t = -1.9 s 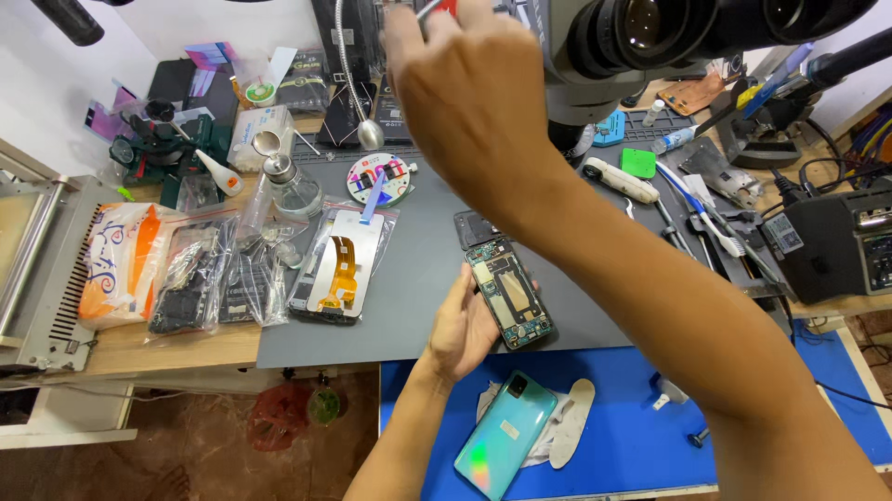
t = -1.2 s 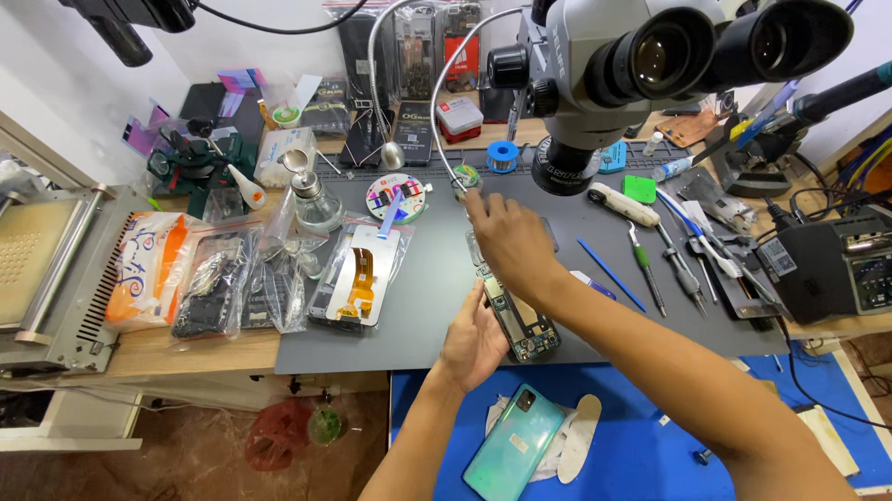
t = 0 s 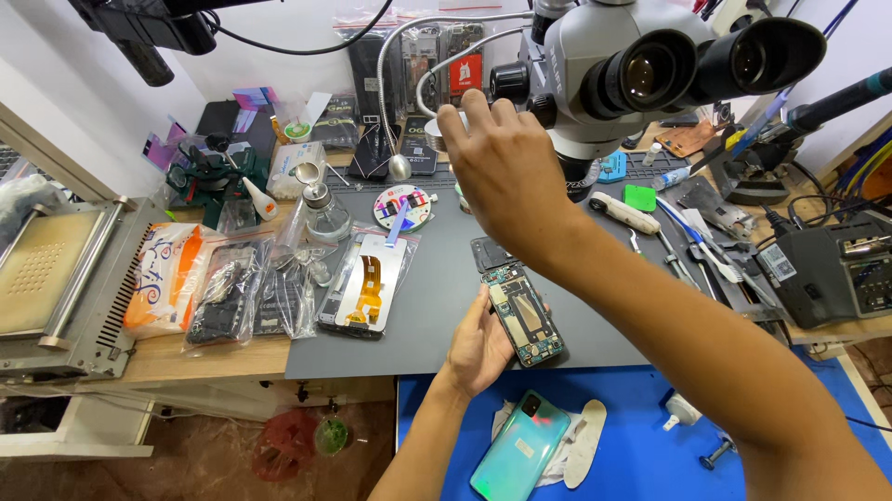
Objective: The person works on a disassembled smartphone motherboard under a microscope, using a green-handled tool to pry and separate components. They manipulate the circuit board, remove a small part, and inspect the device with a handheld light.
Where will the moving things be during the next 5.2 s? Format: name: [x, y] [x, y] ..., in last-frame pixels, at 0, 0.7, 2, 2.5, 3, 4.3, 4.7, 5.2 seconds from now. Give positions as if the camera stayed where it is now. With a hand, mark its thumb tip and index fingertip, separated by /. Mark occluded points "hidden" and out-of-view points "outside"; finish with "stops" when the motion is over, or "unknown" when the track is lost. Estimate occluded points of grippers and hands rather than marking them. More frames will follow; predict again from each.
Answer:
disassembled smartphone with exposed motherboard: [523, 313] [511, 303] [479, 286] [479, 303] [482, 305] [476, 311] [474, 318] [483, 303]
left hand: [486, 285]/[523, 278] [462, 284]/[500, 266] [447, 295]/[462, 262] [515, 347]/[511, 304] [518, 328]/[496, 273] [510, 322]/[495, 291] [512, 329]/[499, 306] [512, 330]/[470, 269]
right hand: [485, 163]/[454, 117] [562, 305]/[559, 304] [524, 312]/[521, 309] [519, 315]/[514, 309] [516, 318]/[513, 314] [520, 311]/[522, 312] [522, 309]/[527, 314] [552, 282]/[543, 279]

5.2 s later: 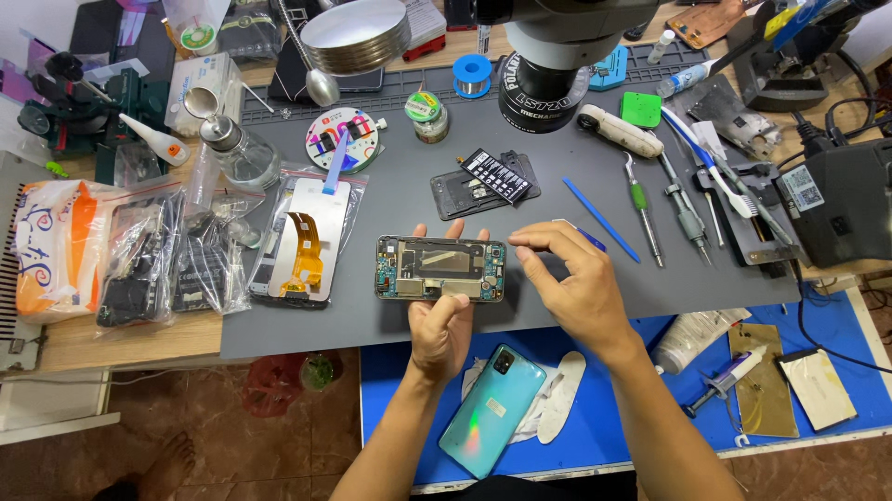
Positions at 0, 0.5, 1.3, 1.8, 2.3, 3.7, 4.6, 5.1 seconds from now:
disassembled smartphone with exposed motherboard: [440, 269] [445, 270] [459, 248] [469, 243] stops
left hand: [475, 300]/[423, 227] [479, 304]/[430, 226] [468, 283]/[452, 225] [469, 287]/[454, 231] [467, 303]/[457, 225] [467, 313]/[451, 225] [472, 311]/[453, 223] [454, 304]/[453, 225]
right hand: [521, 245]/[510, 242] [511, 250]/[494, 251] [514, 268]/[509, 258] [500, 299]/[494, 286] [494, 307]/[492, 287] [495, 296]/[490, 275] stops

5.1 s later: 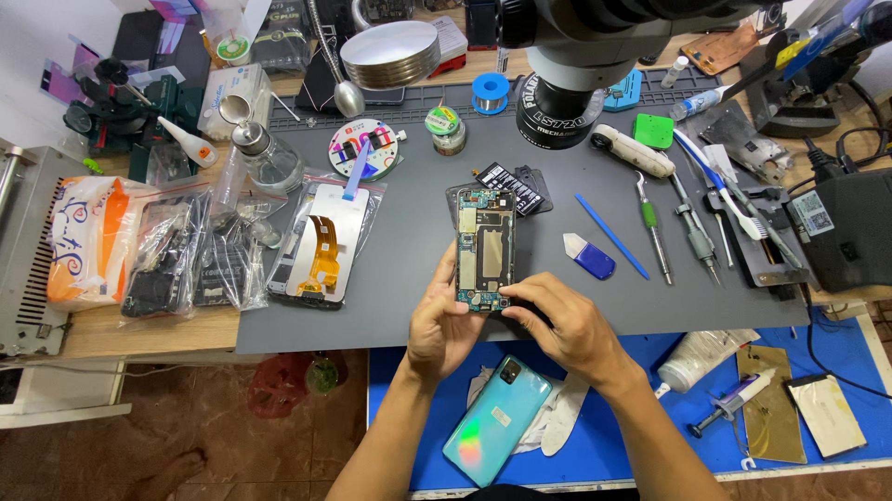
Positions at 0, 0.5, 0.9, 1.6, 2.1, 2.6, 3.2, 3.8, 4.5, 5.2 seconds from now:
disassembled smartphone with exposed motherboard: [485, 250] [484, 249] [485, 249] [488, 252] [487, 252] [488, 251] [489, 252] [484, 250] [481, 249] [511, 245]
left hand: [465, 311]/[467, 235] [457, 309]/[465, 232] [466, 314]/[466, 235] [475, 316]/[470, 234] [479, 315]/[470, 233] [480, 317]/[471, 234] [483, 319]/[475, 233] [482, 315]/[467, 231] [458, 276]/[464, 230] [495, 263]/[494, 241]
right hand: [507, 306]/[500, 288] [505, 305]/[499, 288] [509, 303]/[501, 286] [507, 307]/[502, 288] [506, 305]/[503, 287] [509, 307]/[503, 287] [509, 307]/[506, 288] [508, 303]/[501, 286] [512, 308]/[515, 262] [500, 298]/[546, 219]

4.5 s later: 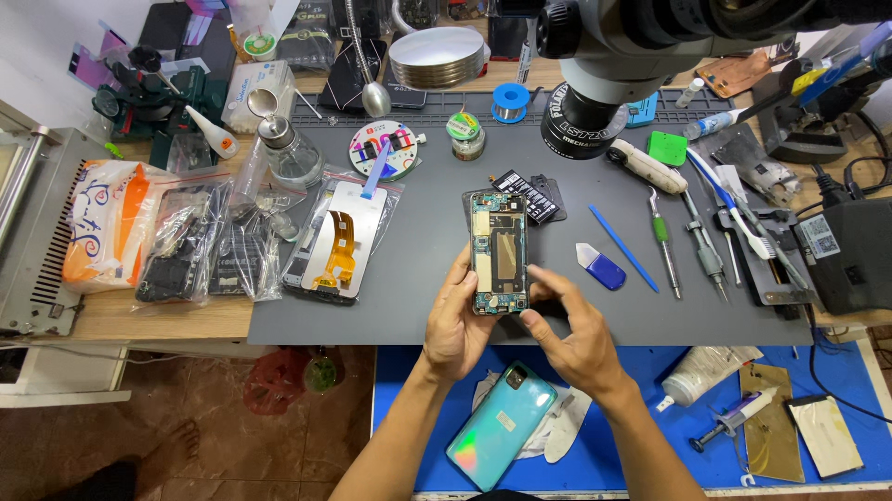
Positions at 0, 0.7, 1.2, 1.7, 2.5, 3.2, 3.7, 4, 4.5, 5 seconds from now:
disassembled smartphone with exposed motherboard: [499, 253] [529, 251] [534, 250] [531, 254] [545, 253] [527, 253] [523, 253] [525, 249] [512, 269] [512, 311]
left hand: [476, 278]/[482, 234] [512, 268]/[511, 247] [516, 270]/[514, 253] [511, 270]/[509, 258] [522, 272]/[525, 260] [505, 269]/[502, 260] [503, 273]/[499, 266] [506, 267]/[504, 259] [448, 254]/[484, 238] [476, 268]/[502, 277]
right hand: [527, 312]/[533, 268] [514, 302]/[564, 227] [521, 301]/[574, 230] [519, 301]/[572, 238] [526, 304]/[575, 235] [515, 303]/[563, 230] [515, 304]/[559, 229] [519, 293]/[567, 236] [523, 330]/[531, 242] [553, 296]/[546, 219]

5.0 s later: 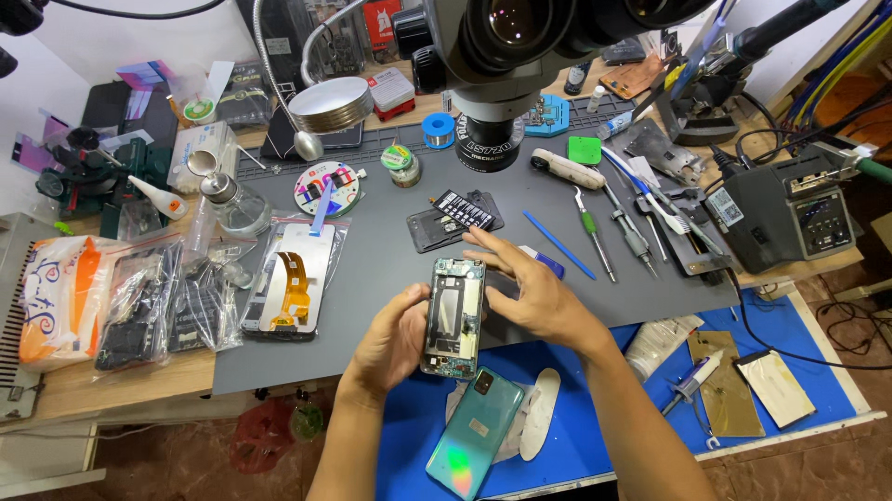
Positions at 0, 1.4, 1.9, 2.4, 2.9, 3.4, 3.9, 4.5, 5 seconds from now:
disassembled smartphone with exposed motherboard: [454, 317] [418, 295] stops
green-handled metal pry tool: [590, 227] [482, 298] [478, 301] [483, 304] [483, 302] [471, 307] [471, 309] [467, 309] [480, 300]
left hand: [415, 284]/[440, 287] [421, 280]/[422, 270] [422, 280]/[424, 270] [421, 278]/[418, 268] [422, 280]/[424, 271] [422, 281]/[420, 274] stops
right hand: [488, 297]/[467, 228] [460, 289]/[449, 293] [453, 291]/[445, 297] [460, 289]/[448, 299] [459, 292]/[450, 294] [448, 295]/[437, 291] [450, 295]/[441, 292] [446, 297]/[435, 296] [463, 284]/[454, 281]

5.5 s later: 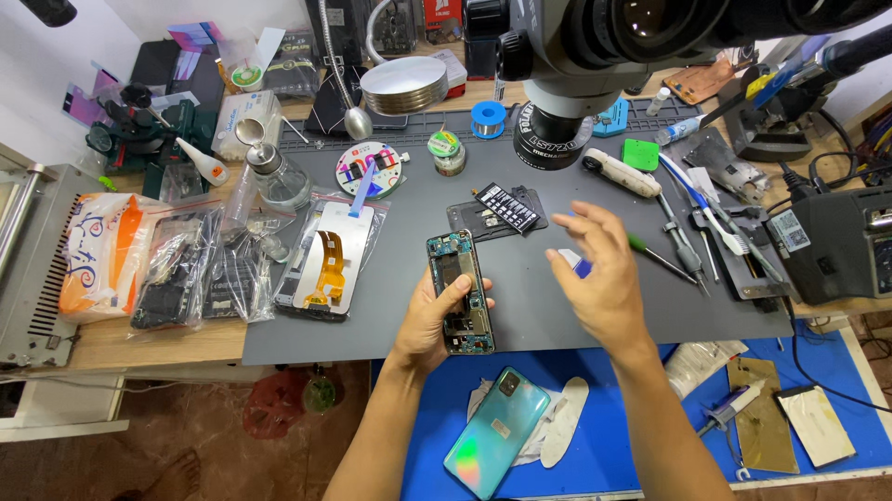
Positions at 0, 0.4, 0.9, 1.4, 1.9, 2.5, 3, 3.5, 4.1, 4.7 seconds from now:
disassembled smartphone with exposed motherboard: [460, 294] [463, 298] [464, 301] [466, 301] [468, 305] [469, 296] [470, 299] [475, 292] [430, 270] [355, 240]
left hand: [470, 279]/[464, 266] [475, 284]/[468, 263] [485, 286]/[477, 267] [486, 286]/[477, 269] [487, 288]/[478, 267] [485, 283]/[471, 266] [487, 287]/[473, 265] [489, 280]/[475, 260] [438, 248]/[431, 242] [355, 215]/[354, 207]
right hand: [552, 254]/[557, 220] [494, 308]/[495, 284] [491, 304]/[516, 294] [497, 303]/[518, 296] [495, 311]/[520, 302] [504, 294]/[499, 299] [503, 301]/[498, 305] [509, 286]/[511, 292] [496, 245]/[486, 237] [410, 142]/[406, 132]

